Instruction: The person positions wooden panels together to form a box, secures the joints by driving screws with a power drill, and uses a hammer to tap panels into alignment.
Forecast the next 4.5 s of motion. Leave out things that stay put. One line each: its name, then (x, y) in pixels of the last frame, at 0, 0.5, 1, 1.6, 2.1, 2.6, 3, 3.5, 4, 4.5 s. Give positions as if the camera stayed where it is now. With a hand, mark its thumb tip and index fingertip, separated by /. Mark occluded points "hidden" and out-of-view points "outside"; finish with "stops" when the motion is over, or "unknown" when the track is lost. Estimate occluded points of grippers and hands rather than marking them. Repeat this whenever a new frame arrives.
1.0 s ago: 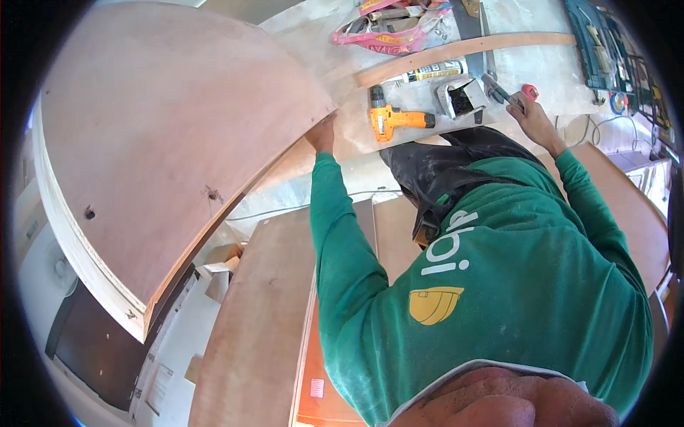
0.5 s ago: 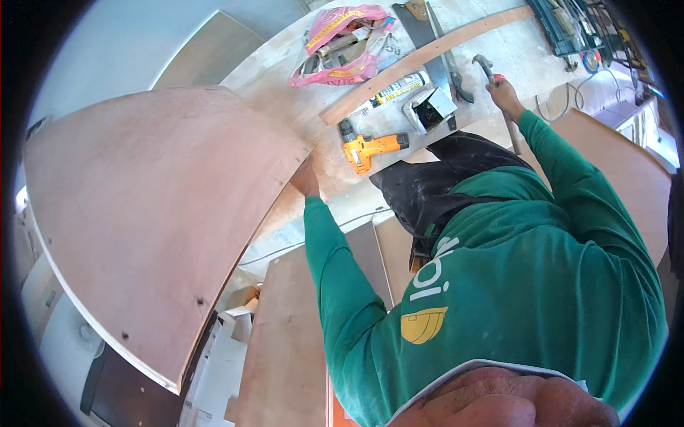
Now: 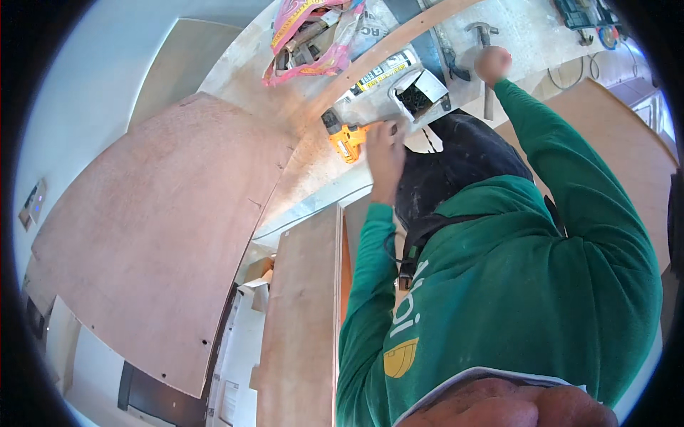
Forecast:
claw hammer: (486, 60) (482, 41) stops
orange cordless drill: (346, 140) (346, 140) (346, 140) (345, 140) (358, 146) (357, 165) (419, 172) (421, 179) (406, 160) (352, 124)
small black screw: hidden hidden hidden (372, 194) (345, 198) (308, 205) (304, 230) (276, 216) (262, 222) (270, 193)
left hand: (402, 132)/(393, 125) (419, 100)/(417, 93) (417, 99)/(408, 95) (374, 197)/(378, 199) (355, 201)/(358, 200) (317, 203)/(320, 194) (289, 251)/(294, 239) (265, 233)/(274, 218) (263, 223)/(272, 212) (274, 191)/(278, 184)
right hand: (481, 60)/(485, 59) (447, 58)/(450, 47) (466, 78)/(466, 66) (377, 138)/(362, 118) (383, 134)/(370, 120) (385, 162)/(357, 152) (420, 176)/(391, 165) (412, 171)/(389, 168) (395, 152)/(381, 147) (372, 145)/(353, 135)

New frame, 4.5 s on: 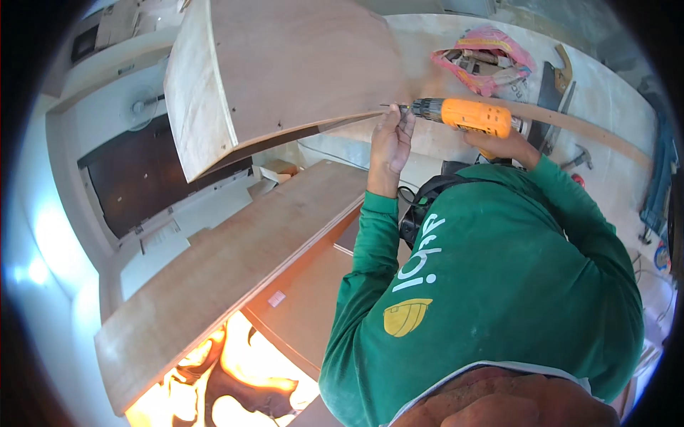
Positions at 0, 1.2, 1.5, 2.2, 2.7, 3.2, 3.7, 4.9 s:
orange cordless drill: (469, 116) (442, 102) (440, 103) (446, 91) (455, 88) (450, 99) (448, 109) (441, 104)
small black screw: (388, 106) (374, 109) (379, 109) (379, 105) (386, 101) (380, 104) (373, 108) (374, 106)
left hand: (391, 107)/(397, 106) (380, 111)/(383, 111) (378, 108)/(380, 108) (383, 114)/(366, 103) (394, 110)/(369, 98) (390, 93)/(356, 96) (376, 109)/(349, 107) (389, 108)/(361, 101)
right hand: (465, 139)/(460, 126) (438, 122)/(437, 123) (433, 120)/(434, 122) (443, 112)/(437, 111) (451, 105)/(446, 104) (441, 118)/(437, 116) (437, 129)/(431, 125) (430, 123)/(430, 125)

